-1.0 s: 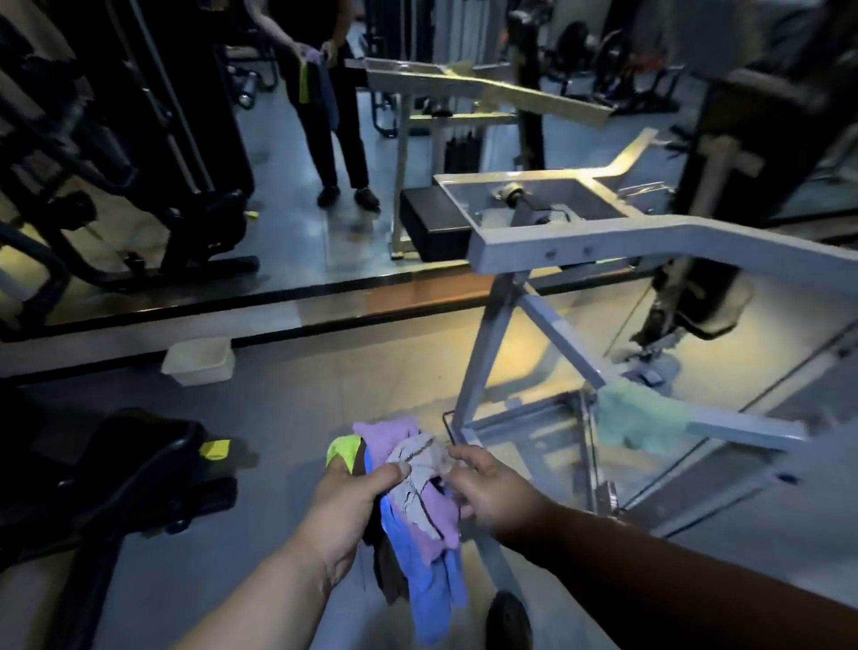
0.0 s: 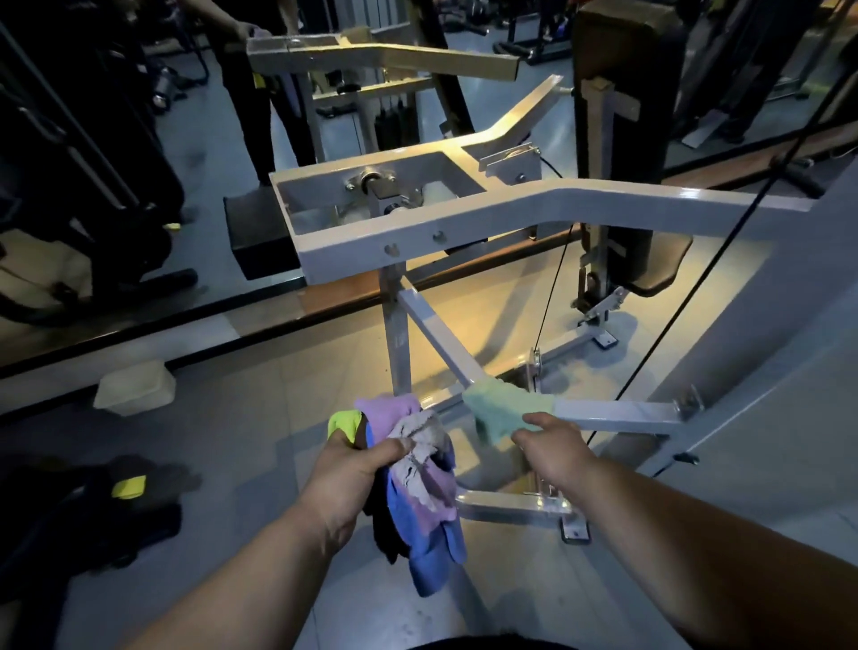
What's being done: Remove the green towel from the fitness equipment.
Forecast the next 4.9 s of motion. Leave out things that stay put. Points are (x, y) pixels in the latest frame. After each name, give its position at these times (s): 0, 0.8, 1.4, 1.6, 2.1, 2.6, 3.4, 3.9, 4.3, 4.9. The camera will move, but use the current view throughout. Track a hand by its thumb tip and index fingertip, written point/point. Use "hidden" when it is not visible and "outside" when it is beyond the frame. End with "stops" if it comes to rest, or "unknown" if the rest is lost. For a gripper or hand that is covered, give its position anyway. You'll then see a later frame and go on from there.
bundle of multicolored towels: (409, 485) (450, 482) (428, 500) (395, 531) (235, 644) outside outside outside outside outside
mint green towel: (504, 407) (525, 403) (496, 458) (454, 502) outside outside outside outside outside outside
left hand: (408, 442)/(388, 436) (450, 441)/(421, 435) (424, 459)/(398, 453) (396, 480)/(367, 473) (236, 573)/(226, 539) outside/(3, 641) outside outside outside outside
right hand: (520, 429)/(522, 414) (539, 430)/(532, 406) (497, 416)/(474, 405) (447, 445)/(414, 437) (239, 582)/(180, 553) outside outside outside outside outside

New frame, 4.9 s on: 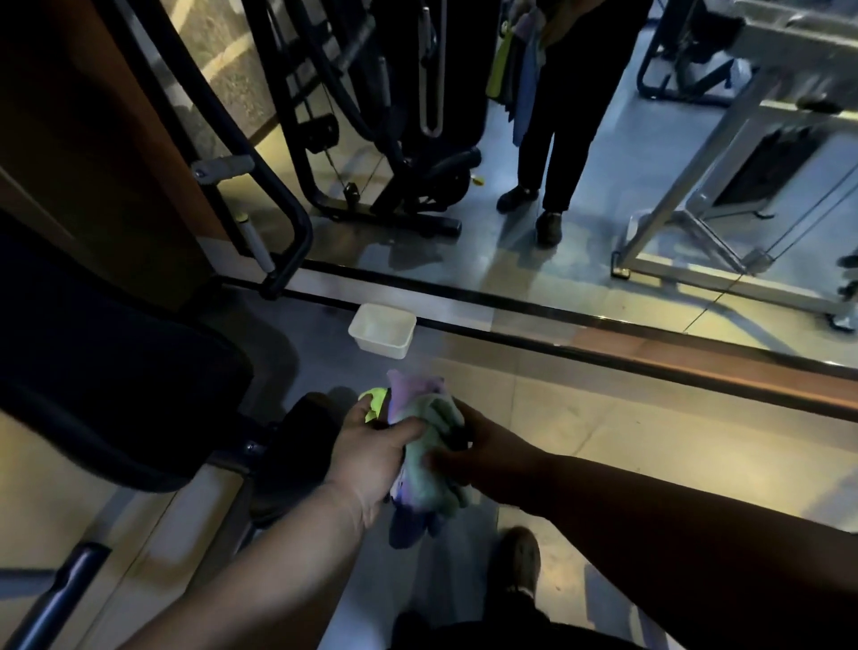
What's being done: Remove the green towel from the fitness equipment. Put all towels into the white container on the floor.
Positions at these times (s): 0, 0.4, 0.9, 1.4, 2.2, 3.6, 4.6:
bundle of multicolored towels: (413, 453) (415, 363) (411, 315) (397, 272) (388, 289) (382, 320) (381, 322)
mint green towel: (434, 449) (433, 356) (421, 307) (408, 272) (400, 288) (387, 317) (398, 314)
left hand: (419, 428)/(409, 406) (422, 341)/(413, 332) (405, 296)/(393, 292) (396, 258)/(391, 259) (391, 283)/(383, 290) (383, 312)/(377, 316) (396, 330)/(387, 326)
right hand: (438, 458)/(425, 413) (432, 371)/(416, 348) (434, 317)/(415, 291) (416, 279)/(412, 265) (406, 286)/(397, 283) (392, 317)/(389, 312) (397, 331)/(389, 328)

